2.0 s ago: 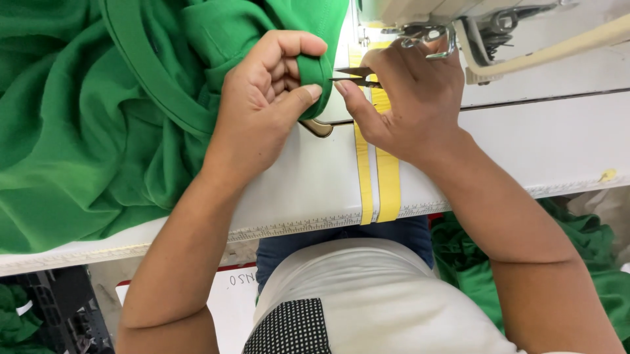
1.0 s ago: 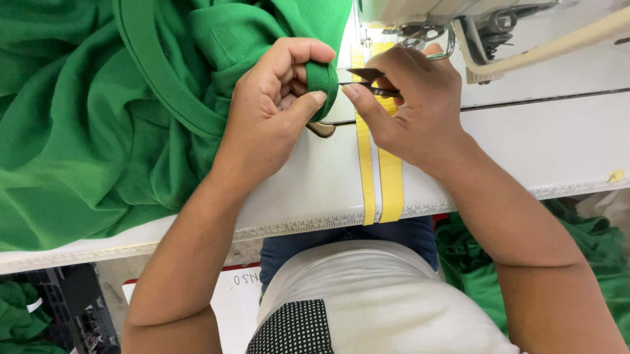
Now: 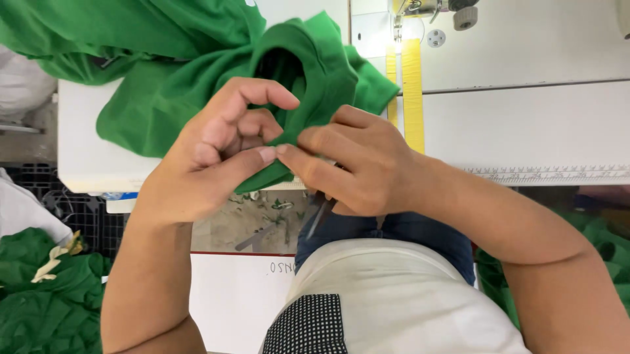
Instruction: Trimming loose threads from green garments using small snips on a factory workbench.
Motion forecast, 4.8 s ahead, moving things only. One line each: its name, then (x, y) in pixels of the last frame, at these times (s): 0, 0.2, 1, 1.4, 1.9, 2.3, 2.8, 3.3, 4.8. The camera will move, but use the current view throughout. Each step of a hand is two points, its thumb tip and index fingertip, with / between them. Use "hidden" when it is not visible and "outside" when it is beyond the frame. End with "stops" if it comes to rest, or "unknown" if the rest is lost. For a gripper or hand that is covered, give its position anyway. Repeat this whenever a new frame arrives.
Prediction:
green T-shirt: (251, 84) (242, 90) (233, 89) (242, 105) (247, 100) (246, 103) (251, 104) (265, 97) (294, 111)
small black thread snips: (325, 205) (339, 218) (404, 125) (441, 122) (435, 174) (400, 196) (448, 176) (521, 152) (528, 82)
left hand: (272, 148)/(291, 106) (265, 158)/(287, 119) (271, 146)/(298, 123) (330, 140)/(331, 155) (350, 131)/(356, 145) (361, 137)/(371, 147) (367, 140)/(379, 154) (290, 153)/(295, 168) (411, 104)/(411, 94)
right hand: (308, 158)/(283, 151) (303, 180)/(317, 182) (354, 128)/(326, 119) (397, 127)/(394, 135) (401, 155)/(388, 153) (378, 148)/(373, 155) (420, 153)/(416, 161) (497, 143)/(496, 152) (484, 86)/(490, 87)

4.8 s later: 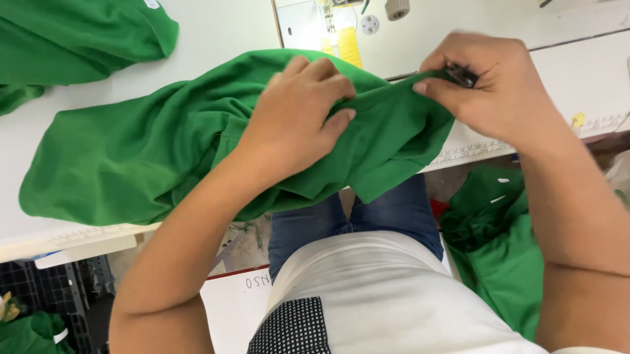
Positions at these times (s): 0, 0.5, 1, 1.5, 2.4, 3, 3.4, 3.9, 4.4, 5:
green T-shirt: (226, 138) (214, 125) (211, 115) (212, 113) (210, 116) (210, 116) (213, 116) (211, 115) (211, 111) (213, 116)
small black thread snips: (461, 75) (339, 76) (329, 69) (331, 69) (334, 68) (337, 63) (329, 71) (356, 86) (350, 75) (339, 77)
left hand: (352, 111)/(349, 99) (292, 65)/(302, 58) (300, 79)/(308, 57) (296, 80)/(308, 55) (299, 81)/(310, 55) (300, 81)/(314, 57) (300, 81)/(312, 55) (304, 85)/(322, 58) (307, 78)/(319, 58) (310, 83)/(315, 58)
right hand: (420, 82)/(426, 83) (326, 79)/(337, 70) (318, 69)/(333, 69) (318, 70)/(334, 64) (322, 66)/(335, 64) (326, 64)/(339, 59) (315, 75)/(329, 65) (352, 60)/(346, 73) (323, 87)/(351, 59) (327, 77)/(343, 68)

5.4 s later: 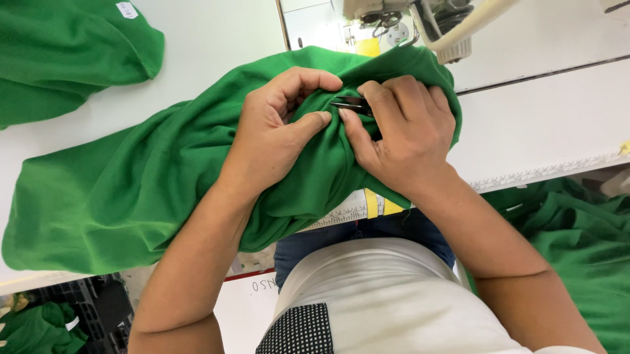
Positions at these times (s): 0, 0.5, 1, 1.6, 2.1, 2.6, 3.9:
green T-shirt: (215, 162) (218, 162) (214, 160) (214, 164) (207, 221) (288, 275) (259, 297)
small black thread snips: (360, 106) (348, 135) (375, 109) (367, 111) (424, 201) outside (527, 230)
left hand: (326, 114)/(337, 87) (328, 120)/(346, 90) (326, 111)/(332, 96) (324, 113)/(333, 93) (359, 237)/(389, 246) (71, 247)/(87, 272) (447, 226)/(453, 212)
right hand: (345, 107)/(365, 91) (365, 127)/(339, 101) (344, 124)/(378, 91) (349, 112)/(371, 93) (421, 201)/(368, 192) (578, 154)/(594, 166) (484, 212)/(464, 189)

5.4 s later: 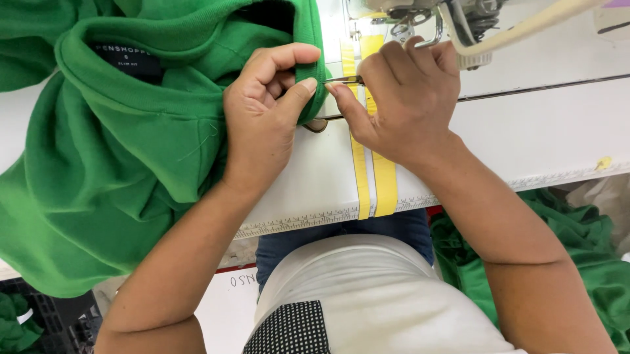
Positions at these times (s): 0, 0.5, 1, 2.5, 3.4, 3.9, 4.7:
small black thread snips: (356, 80) (353, 82) (350, 86) stops
left hand: (313, 80)/(315, 56) (311, 83)/(320, 56) (309, 91)/(323, 57) (310, 88)/(314, 42) (308, 93)/(316, 46) (310, 92)/(318, 47) (312, 93)/(323, 49)
right hand: (334, 83)/(375, 81) (333, 81)/(374, 90) (332, 88)/(361, 85) (335, 87)/(370, 96) stops

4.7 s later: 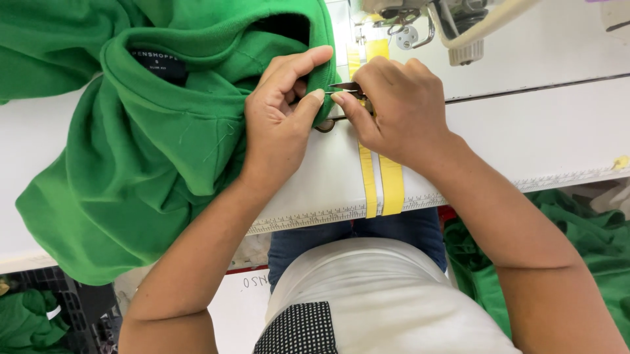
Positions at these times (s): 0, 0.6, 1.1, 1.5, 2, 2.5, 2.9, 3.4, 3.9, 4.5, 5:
green T-shirt: (182, 133) (161, 143) (176, 172) (176, 177) (178, 151) (189, 130) (189, 121) stops
small black thread snips: (354, 90) (362, 118) (425, 146) (378, 115) (352, 188) (363, 69) (357, 77) (354, 80) stops
left hand: (318, 93)/(327, 52) (298, 117)/(291, 69) (305, 162)/(328, 142) (262, 203)/(262, 155) (322, 98)/(320, 83) (319, 78)/(329, 46) (322, 80)/(328, 40) (319, 82)/(324, 39) (318, 85)/(326, 38) (317, 83)/(321, 32) (317, 84)/(321, 31)
right hand: (339, 92)/(371, 97) (329, 115)/(332, 125) (383, 124)/(360, 112) (332, 136)/(362, 149) (353, 183)/(318, 135) (337, 74)/(371, 68) (338, 77)/(374, 84) (337, 77)/(376, 90) (335, 85)/(359, 83) (338, 84)/(367, 93) (338, 84)/(368, 93)

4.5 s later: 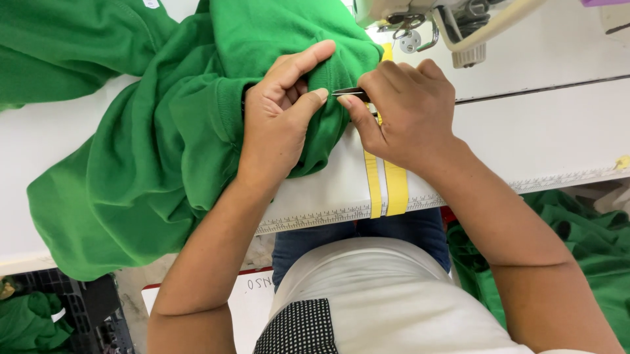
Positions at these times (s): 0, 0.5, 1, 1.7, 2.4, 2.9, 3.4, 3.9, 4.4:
green T-shirt: (202, 133) (201, 133) (202, 129) (202, 129) (201, 133) (200, 134) (185, 187) (206, 241) (191, 185)
small black thread snips: (359, 93) (359, 93) (354, 95) (355, 94) (359, 96) (357, 95) (396, 169) (417, 171) (322, 221)
left hand: (324, 93)/(329, 44) (324, 93)/(328, 43) (324, 94)/(329, 43) (325, 95)/(331, 44) (323, 94)/(322, 35) (325, 97)/(326, 39) (318, 205)/(347, 193) (224, 261)/(236, 245) (272, 99)/(304, 76)
right hand: (345, 93)/(373, 102) (345, 93)/(375, 102) (339, 96)/(365, 103) (343, 94)/(372, 104) (346, 98)/(370, 100) (345, 96)/(372, 103) (336, 200)/(289, 136) (350, 186)/(376, 195) (340, 196)/(338, 200)

